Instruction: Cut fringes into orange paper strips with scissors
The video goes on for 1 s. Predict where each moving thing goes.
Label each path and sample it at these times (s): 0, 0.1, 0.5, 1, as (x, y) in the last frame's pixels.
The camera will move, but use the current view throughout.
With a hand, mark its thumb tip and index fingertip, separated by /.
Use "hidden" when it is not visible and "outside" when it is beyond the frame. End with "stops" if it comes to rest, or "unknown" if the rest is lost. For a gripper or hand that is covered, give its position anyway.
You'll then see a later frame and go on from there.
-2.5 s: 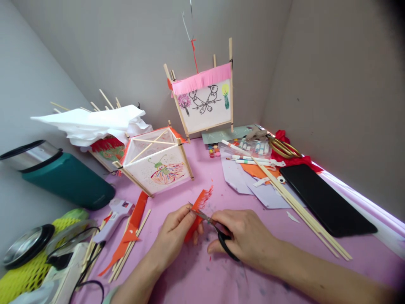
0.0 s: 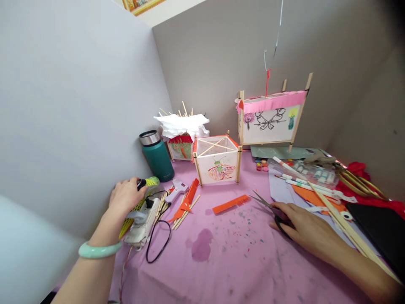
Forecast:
round black and silver bottle lid: (139, 184) (138, 183) (137, 181) (190, 232)
left hand: (146, 184)/(138, 181) (147, 185)/(138, 180) (142, 181)/(140, 177) (193, 248)/(202, 233)

